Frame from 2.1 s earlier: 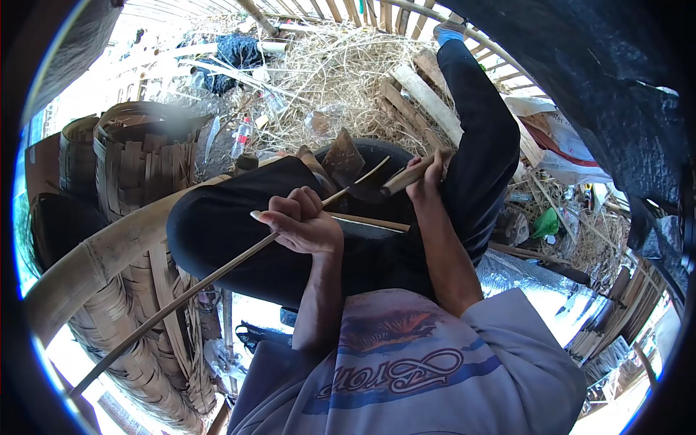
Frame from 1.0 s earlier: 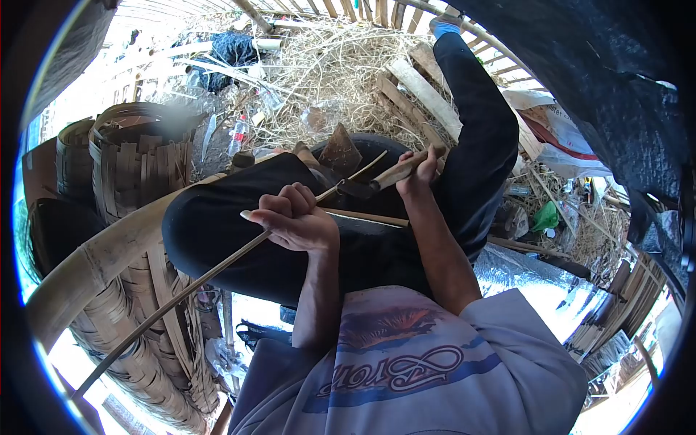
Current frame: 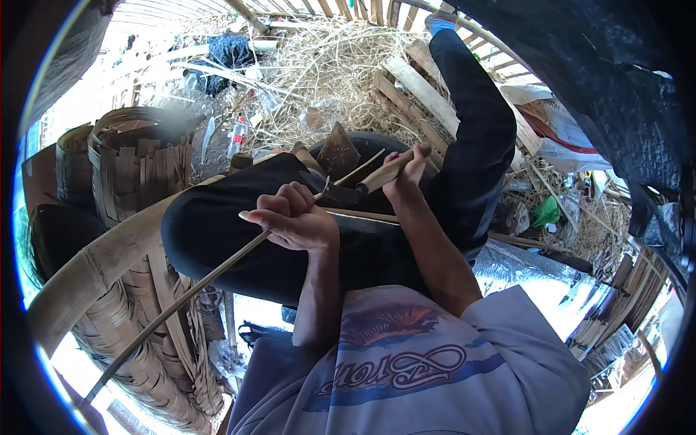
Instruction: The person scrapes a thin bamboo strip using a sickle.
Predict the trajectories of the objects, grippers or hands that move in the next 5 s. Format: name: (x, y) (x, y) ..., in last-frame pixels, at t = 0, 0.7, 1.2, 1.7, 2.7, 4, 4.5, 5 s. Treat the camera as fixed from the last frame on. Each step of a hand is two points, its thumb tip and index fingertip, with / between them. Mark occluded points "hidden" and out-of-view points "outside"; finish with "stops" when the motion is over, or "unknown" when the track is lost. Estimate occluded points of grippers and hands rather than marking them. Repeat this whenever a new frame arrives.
thin bamboo strip: (257, 240) (256, 241) (254, 247) (232, 266) (200, 290) (215, 305) (215, 307) (208, 303)
sickle with wooden handle: (362, 189) (374, 185) (367, 189) (372, 179) (371, 178) (350, 183) (326, 197) (346, 179)
right hand: (420, 144)/(410, 151) (426, 151)/(415, 155) (422, 148)/(413, 154) (433, 146)/(422, 149) (434, 144)/(422, 146) (415, 114)/(398, 121) (403, 104)/(385, 113) (412, 105)/(398, 111)

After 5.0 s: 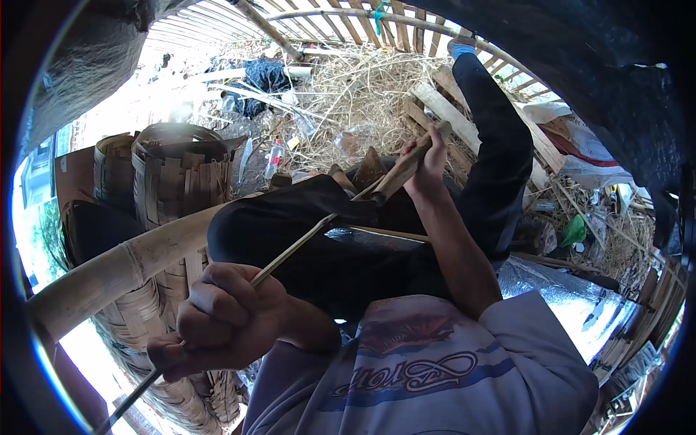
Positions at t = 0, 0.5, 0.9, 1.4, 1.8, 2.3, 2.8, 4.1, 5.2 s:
thin bamboo strip: (259, 278) (248, 254) (238, 236) (243, 248) (245, 250) (248, 253) (245, 257) (237, 262) (238, 250)
sickle with wooden handle: (378, 198) (398, 178) (401, 177) (391, 186) (393, 186) (394, 186) (394, 188) (393, 195) (388, 205)
left hand: (170, 377)/(188, 347) (210, 288)/(242, 262) (230, 250)/(264, 228) (252, 247)/(275, 229) (257, 246)/(285, 231) (261, 248)/(283, 233) (258, 250)/(281, 237) (242, 254)/(266, 242) (242, 242)/(264, 230)
right hand: (436, 129)/(424, 135) (461, 156)/(446, 162) (464, 155)/(453, 161) (445, 165)/(438, 175) (450, 171)/(440, 179) (456, 180)/(443, 185) (453, 187)/(443, 189) (452, 189)/(440, 192) (447, 183)/(434, 191)

